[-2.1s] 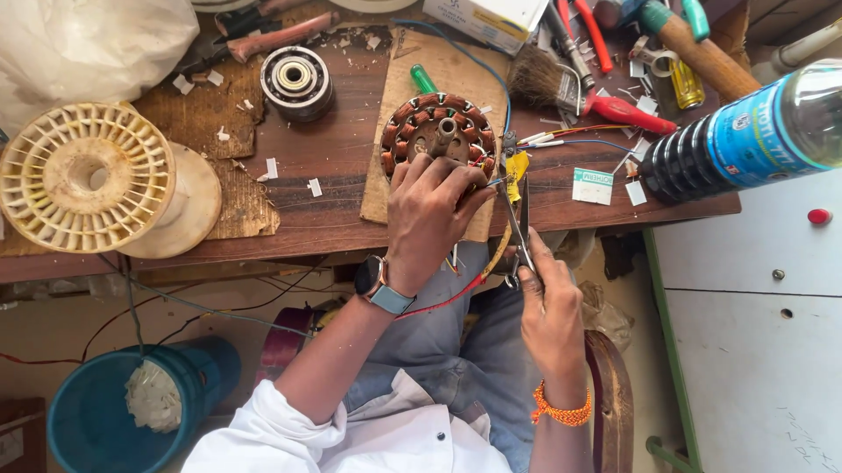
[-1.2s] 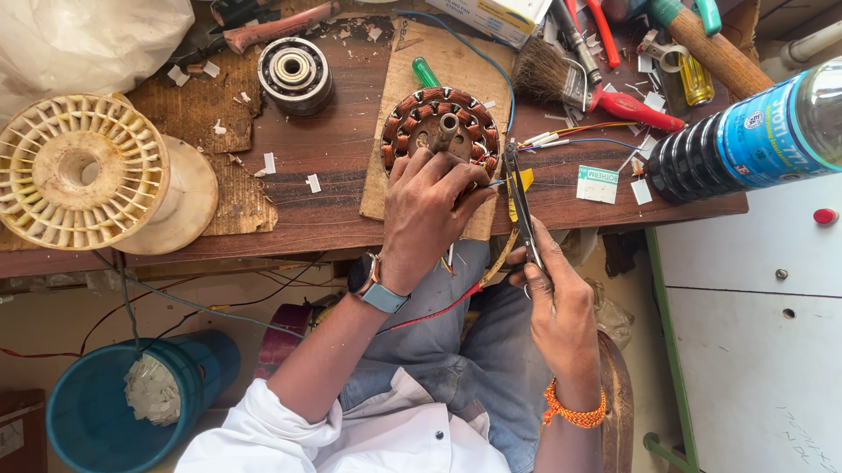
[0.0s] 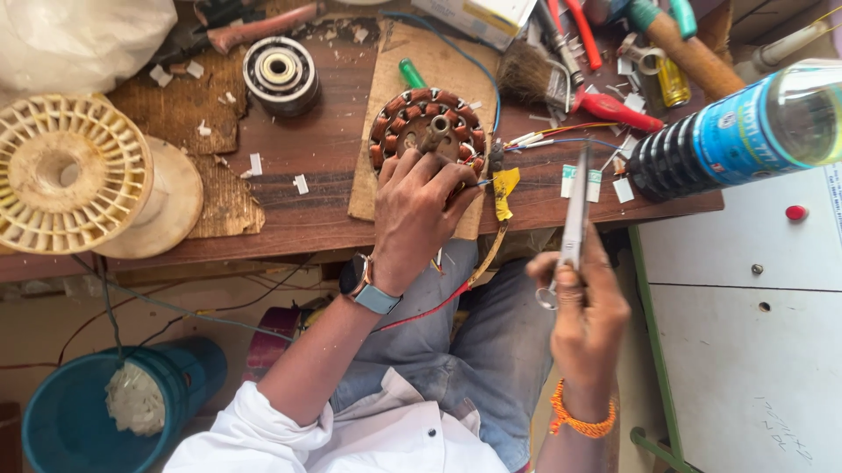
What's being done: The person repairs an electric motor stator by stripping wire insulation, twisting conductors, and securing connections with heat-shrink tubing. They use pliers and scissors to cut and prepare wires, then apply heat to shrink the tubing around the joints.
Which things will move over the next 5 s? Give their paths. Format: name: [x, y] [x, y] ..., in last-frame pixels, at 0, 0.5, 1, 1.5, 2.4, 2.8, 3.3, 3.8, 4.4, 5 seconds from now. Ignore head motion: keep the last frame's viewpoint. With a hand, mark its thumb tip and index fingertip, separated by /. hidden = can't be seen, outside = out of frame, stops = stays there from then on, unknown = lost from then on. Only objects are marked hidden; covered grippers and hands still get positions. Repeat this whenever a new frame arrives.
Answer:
steel scissors: [574, 234] [508, 218] [558, 239] [568, 253] [500, 221] [500, 209] [501, 203] [536, 168] [585, 120] [585, 120]
yellow-handled wire stripper: [503, 181] [503, 181] [503, 181] [503, 181] [503, 181] [503, 181] [503, 181] [503, 181] [503, 181] [569, 174]
left hand: [481, 191]/[470, 181] [479, 190]/[469, 179] [502, 189]/[495, 169] [482, 179]/[492, 160] [485, 193]/[488, 180] [487, 197]/[486, 183] [489, 196]/[487, 181] [489, 193]/[488, 179] [480, 181]/[482, 168] [476, 192]/[473, 174]
right hand: [560, 264]/[579, 218] [516, 259]/[524, 218] [553, 271]/[568, 226] [552, 286]/[564, 246] [513, 269]/[514, 217] [511, 263]/[519, 210] [515, 260]/[517, 199] [541, 246]/[544, 192] [510, 192]/[522, 167] [553, 185]/[555, 171]

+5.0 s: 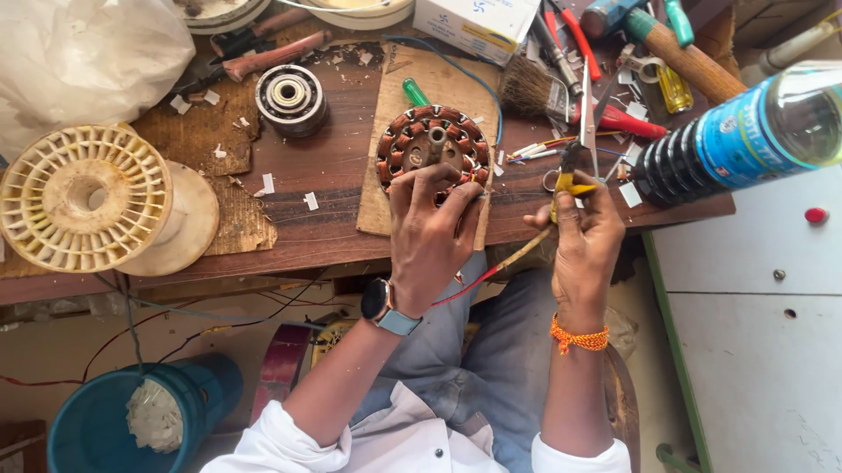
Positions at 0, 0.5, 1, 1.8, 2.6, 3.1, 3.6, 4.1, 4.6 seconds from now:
yellow-handled wire stripper: [568, 183] [545, 206] [539, 208] [538, 210] [537, 210] [537, 211] [537, 211] [540, 211] [548, 210]
left hand: [482, 203]/[479, 186] [489, 208]/[491, 195] [497, 207]/[493, 196] [498, 207]/[494, 197] [497, 207]/[492, 199] [498, 207]/[492, 198] [497, 206]/[491, 199] [498, 207]/[493, 197] [501, 202]/[500, 192]
right hand: [560, 194]/[562, 180] [540, 213]/[540, 214] [544, 215]/[540, 216] [543, 215]/[540, 215] [541, 215]/[537, 215] [541, 215]/[537, 217] [541, 214]/[537, 217] [545, 212]/[541, 214] [553, 213]/[547, 220]

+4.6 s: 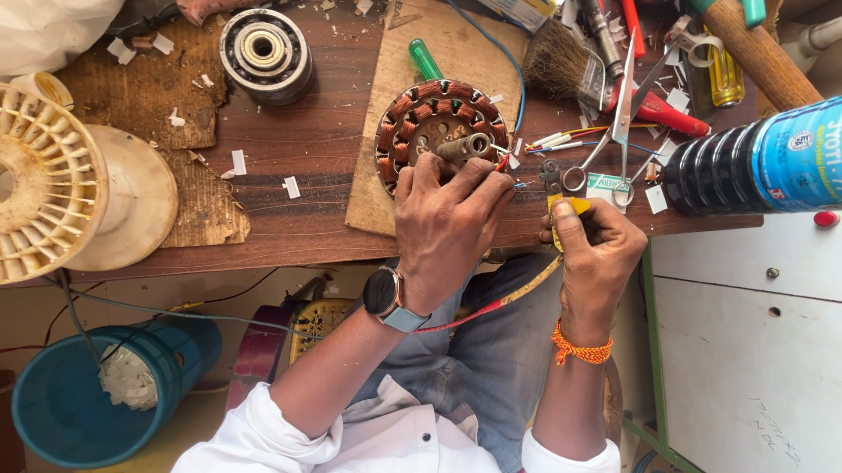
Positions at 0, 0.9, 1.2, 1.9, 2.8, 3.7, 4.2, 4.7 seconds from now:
copper-wound motor stator with lead wires: [442, 142] [436, 135] [446, 139] [443, 148] [443, 148] [443, 148] [457, 125] [444, 162]
yellow-handled wire stripper: [558, 204] [504, 124] [529, 211] stops
left hand: [507, 188]/[507, 178] [468, 180]/[465, 169] [458, 198]/[457, 172] [461, 263]/[460, 241] [406, 225]/[408, 213] [372, 298]/[320, 233] [429, 256]/[421, 217] [372, 212]/[366, 194]
right hand: [560, 202]/[553, 208] [523, 102]/[520, 119] [593, 176]/[545, 171] [511, 258]/[505, 244] [406, 207]/[401, 191] [558, 135]/[539, 88] [472, 74]/[470, 42] [465, 109]/[470, 58]

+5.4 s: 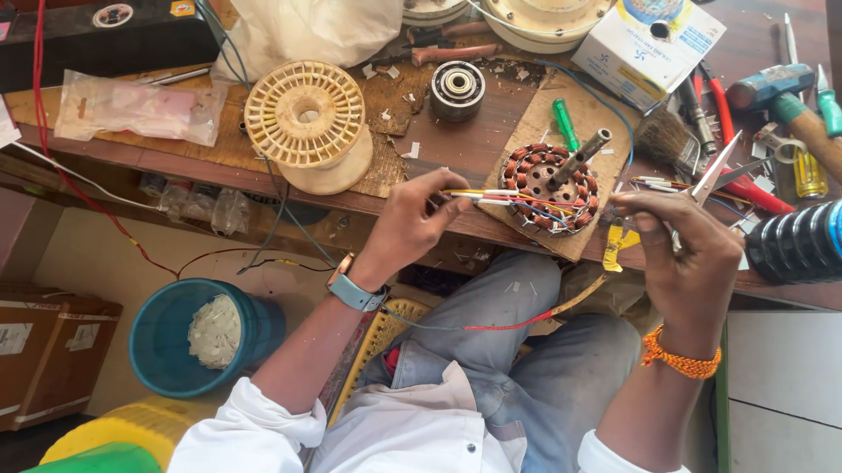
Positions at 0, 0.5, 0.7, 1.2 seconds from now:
left hand: [470, 203]/[466, 190] [511, 203]/[519, 185] [545, 202]/[557, 178] [549, 204]/[558, 194]
right hand: [634, 205]/[628, 196] [551, 207]/[551, 187] [537, 210]/[547, 182] [574, 211]/[577, 199]

